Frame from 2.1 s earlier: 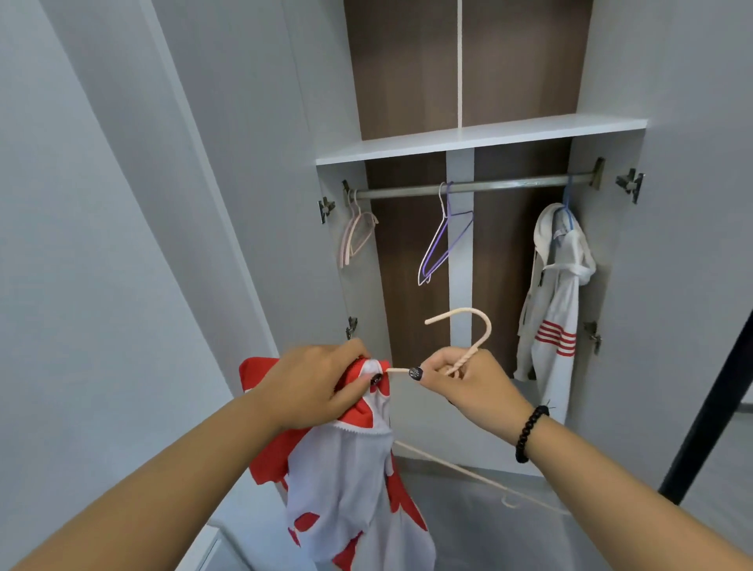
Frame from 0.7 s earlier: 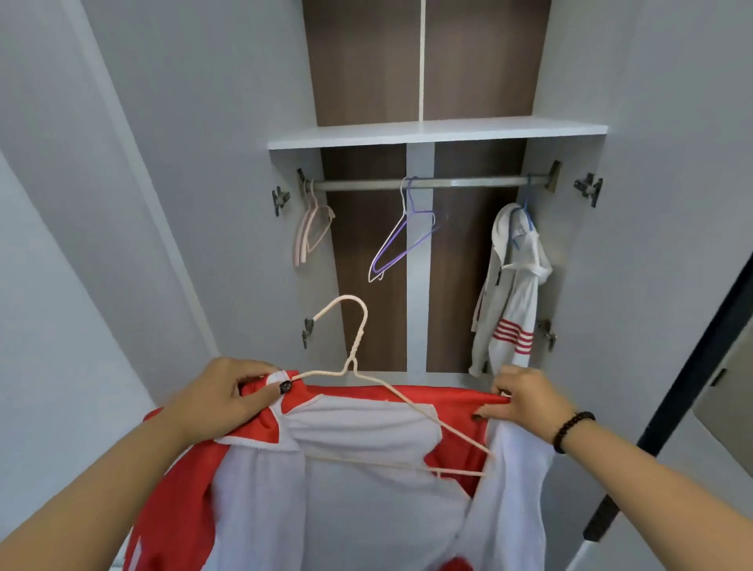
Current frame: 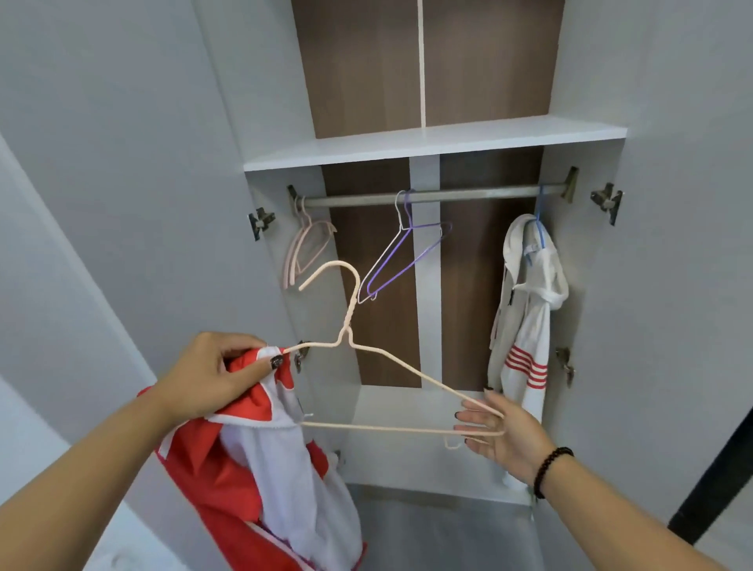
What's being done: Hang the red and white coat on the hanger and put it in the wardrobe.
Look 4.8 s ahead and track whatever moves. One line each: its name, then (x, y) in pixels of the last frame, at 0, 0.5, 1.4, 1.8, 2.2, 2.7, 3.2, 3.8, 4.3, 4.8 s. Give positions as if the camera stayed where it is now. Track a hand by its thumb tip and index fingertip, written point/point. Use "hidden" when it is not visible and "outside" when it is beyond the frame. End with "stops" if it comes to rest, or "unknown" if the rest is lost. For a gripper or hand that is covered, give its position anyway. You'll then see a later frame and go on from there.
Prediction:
red and white coat: (259, 471) (256, 444) (326, 446) (414, 427) (459, 403) (443, 338) (433, 298) (477, 279) (498, 270) (506, 272)
peach plastic hanger: (349, 371) (320, 295) (324, 371) (410, 347) (464, 317) (468, 281) (453, 245) (498, 220) (509, 213) (513, 219)
left hand: (271, 361)/(280, 366) (250, 295)/(246, 309) (249, 358)/(251, 370) (353, 368)/(360, 364) (409, 333)/(416, 327) (428, 281)/(427, 283) (432, 269)/(433, 233) (459, 277)/(457, 270) (478, 282)/(482, 274) (505, 285)/(507, 276)
right hand: (480, 393)/(459, 410) (318, 420)/(314, 399) (466, 372)/(456, 371) (484, 324)/(483, 321) (518, 336)/(528, 304) (507, 302)/(511, 311) (477, 273)/(482, 285) (513, 247)/(519, 255) (518, 236)/(525, 240) (521, 239)/(528, 247)

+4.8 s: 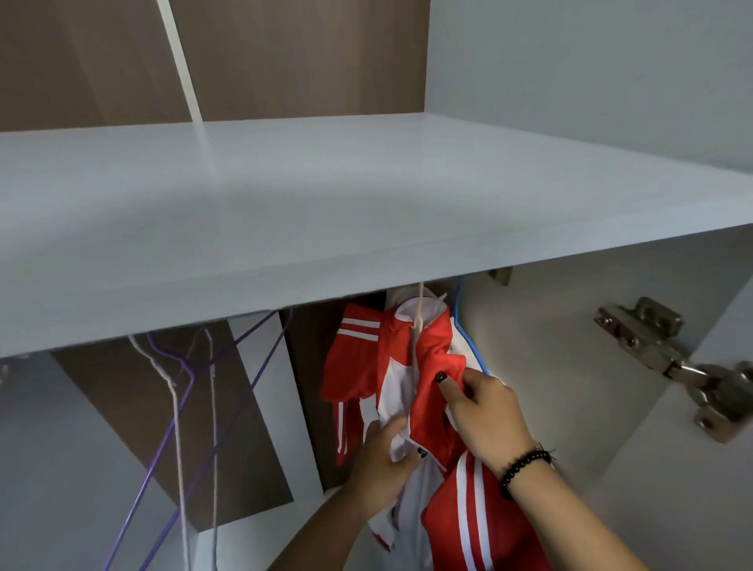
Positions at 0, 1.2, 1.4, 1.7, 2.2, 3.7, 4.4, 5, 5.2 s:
red and white coat: (421, 436) outside outside outside outside outside outside hidden hidden
left hand: (418, 443)/(415, 414) outside outside outside outside outside unknown
right hand: (442, 370)/(466, 403) outside outside outside outside outside unknown

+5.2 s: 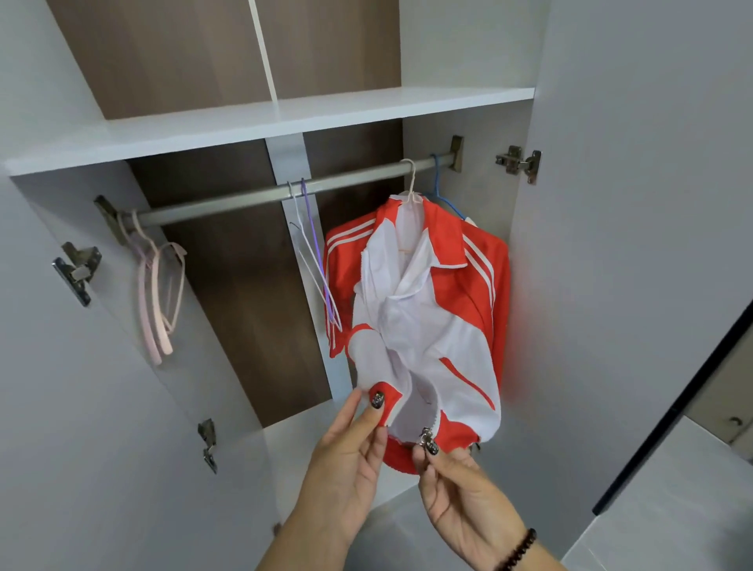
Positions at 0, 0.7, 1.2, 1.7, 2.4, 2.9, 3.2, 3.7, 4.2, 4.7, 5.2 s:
red and white coat: (421, 330) (428, 327) (423, 324) (416, 320) (413, 316) (411, 319) (404, 317) (391, 320) (397, 302) (412, 282) (412, 274)
left hand: (384, 414)/(379, 394) (426, 430)/(412, 401) (420, 428)/(407, 402) (412, 422)/(397, 400) (403, 421)/(367, 395) (381, 445)/(375, 436) (360, 426)/(354, 416) (312, 447)/(306, 444) (357, 375)/(350, 367) (368, 356)/(357, 365) (368, 342)/(359, 352)
right hand: (419, 459)/(413, 441) (429, 466)/(421, 441) (416, 463)/(412, 443) (406, 454)/(405, 439) (407, 435)/(394, 463) (403, 428)/(410, 426) (382, 406)/(387, 402) (368, 363)/(364, 361) (361, 366)/(364, 366) (377, 334)/(377, 331) (381, 315)/(384, 310)

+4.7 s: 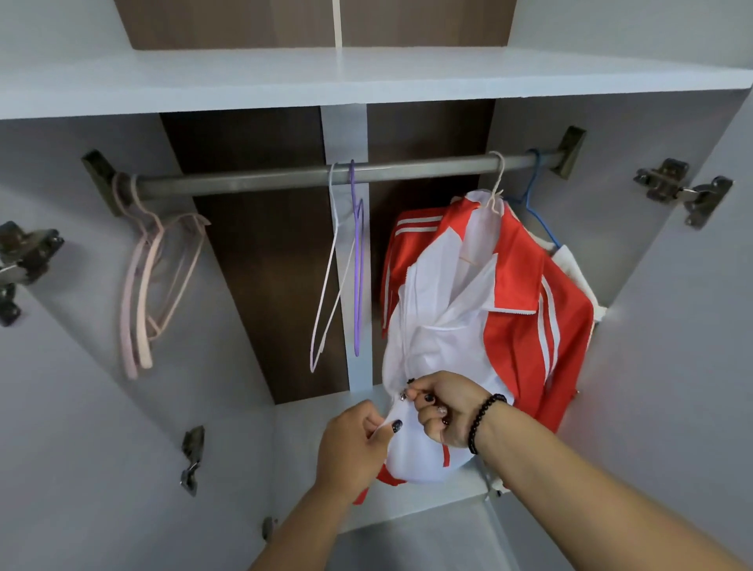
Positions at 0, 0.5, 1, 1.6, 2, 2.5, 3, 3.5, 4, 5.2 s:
red and white coat: (473, 336) (474, 315) (469, 320) (475, 340) (459, 385) (471, 380) (486, 326) (479, 308) (477, 275) (480, 298)
left hand: (393, 420)/(377, 436) (398, 393)/(384, 408) (377, 414)/(367, 430) (381, 477)/(384, 468) (353, 559)/outside (424, 443)/(418, 429) (426, 418)/(416, 430) (444, 385)/(441, 385) (456, 254)/(455, 240) (463, 221)/(461, 209)
right hand: (411, 394)/(413, 397) (421, 361)/(427, 361) (398, 381)/(399, 380) (387, 497)/(396, 496) (420, 470)/(430, 467) (418, 453)/(428, 458) (475, 344)/(479, 341) (476, 294)/(479, 295) (501, 256)/(496, 250) (505, 227)/(511, 227)

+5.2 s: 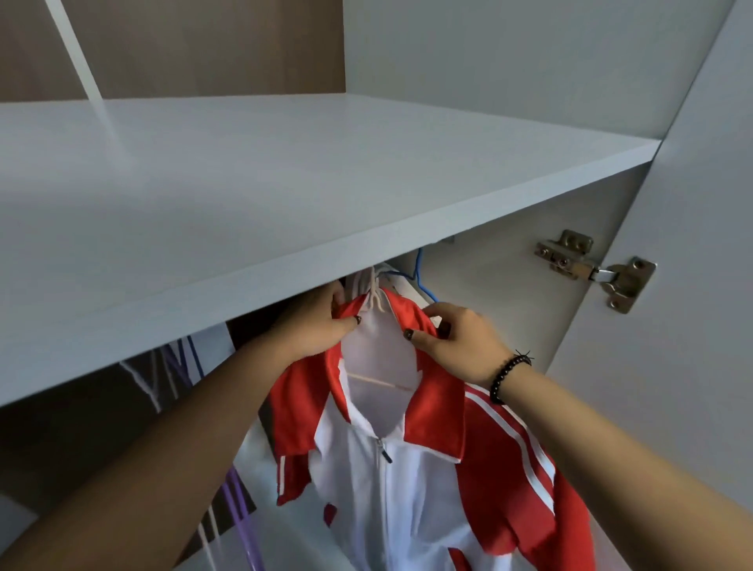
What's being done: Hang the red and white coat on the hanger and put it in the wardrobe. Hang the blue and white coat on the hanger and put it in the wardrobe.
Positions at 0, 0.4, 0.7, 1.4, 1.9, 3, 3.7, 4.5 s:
red and white coat: (406, 453) (393, 444) (392, 438) (393, 426) (369, 425) stops
left hand: (350, 321)/(343, 306) (321, 308)/(358, 294) (325, 322)/(329, 306) (404, 417)/(391, 353) (576, 569)/(579, 493) outside outside outside
right hand: (409, 332)/(416, 329) (431, 322)/(439, 338) (425, 337)/(439, 358) (465, 463)/(468, 433) outside/(615, 563) outside outside outside

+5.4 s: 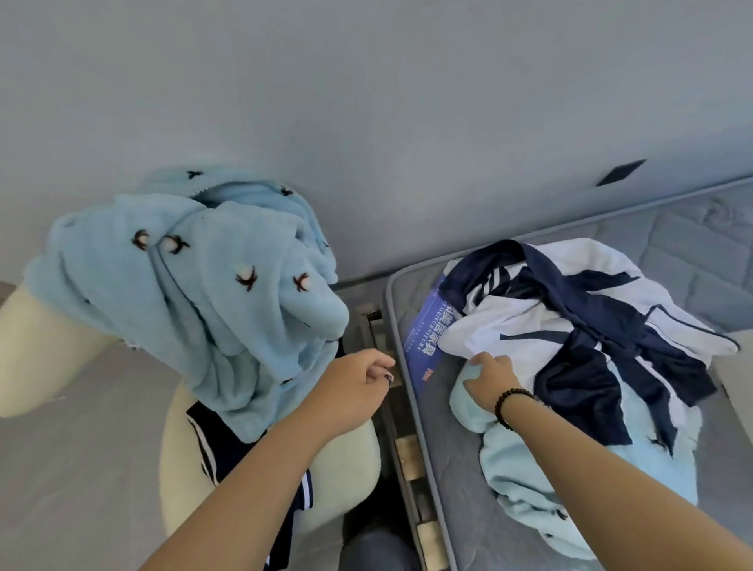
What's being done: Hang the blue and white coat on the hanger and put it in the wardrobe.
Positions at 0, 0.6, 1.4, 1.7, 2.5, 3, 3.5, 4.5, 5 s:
navy blue and white coat: (576, 330) (590, 331) outside hidden hidden hidden hidden hidden hidden
right hand: (470, 380)/(474, 358) (489, 338)/(480, 330) unknown

